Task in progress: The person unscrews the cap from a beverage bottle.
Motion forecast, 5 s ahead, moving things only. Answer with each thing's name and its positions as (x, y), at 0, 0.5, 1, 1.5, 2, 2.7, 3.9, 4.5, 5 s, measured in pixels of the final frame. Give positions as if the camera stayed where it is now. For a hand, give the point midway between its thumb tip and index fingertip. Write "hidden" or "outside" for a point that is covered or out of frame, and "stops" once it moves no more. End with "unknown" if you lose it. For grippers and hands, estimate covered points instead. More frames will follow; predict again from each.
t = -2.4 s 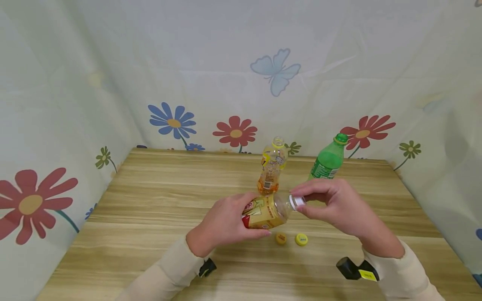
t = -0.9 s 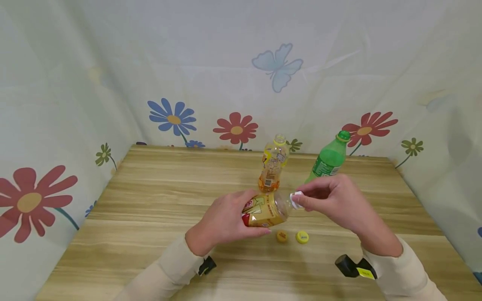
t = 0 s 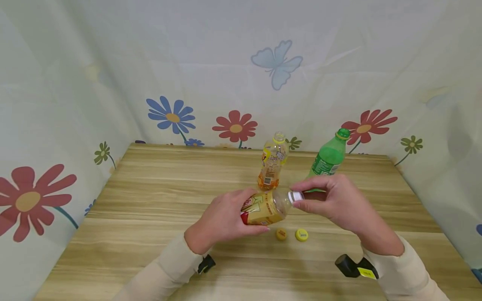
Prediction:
clear beverage bottle with gold and red label: (258, 209) (257, 208) (257, 208) (256, 209) (253, 207) (251, 207) (248, 205) stops
white bottle cap: (297, 197) (296, 196) (295, 197) (292, 196) (293, 194) (297, 194) (289, 199) (273, 216) (262, 230)
left hand: (268, 211) (267, 208) (266, 209) (265, 210) (264, 209) (262, 209) (258, 205) stops
right hand: (294, 196) (295, 188) (295, 192) (292, 194) (291, 193) (295, 192) (288, 198) (273, 216) (264, 230)

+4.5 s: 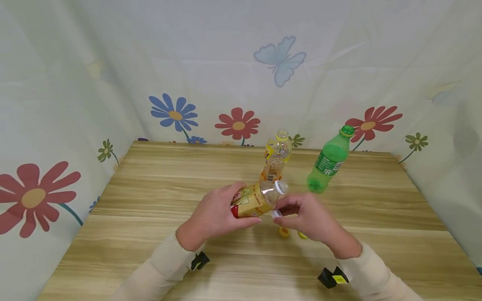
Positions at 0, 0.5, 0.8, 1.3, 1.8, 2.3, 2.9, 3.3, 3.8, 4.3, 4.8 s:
clear beverage bottle with gold and red label: (249, 201) (249, 202) (249, 203) (250, 203) (250, 203) (250, 203) (251, 204) (250, 200) (234, 183) (223, 173) (219, 165)
white bottle cap: (276, 214) (265, 228) (264, 232) stops
left hand: (259, 203) (258, 203) (257, 203) (259, 205) (259, 205) (258, 205) (258, 205) (257, 200) (241, 187) (230, 173) (228, 164)
right hand: (276, 214) (267, 228) (264, 232) (263, 231) (263, 229) (260, 223) (262, 196) (256, 193) (238, 177) (223, 163) (220, 155)

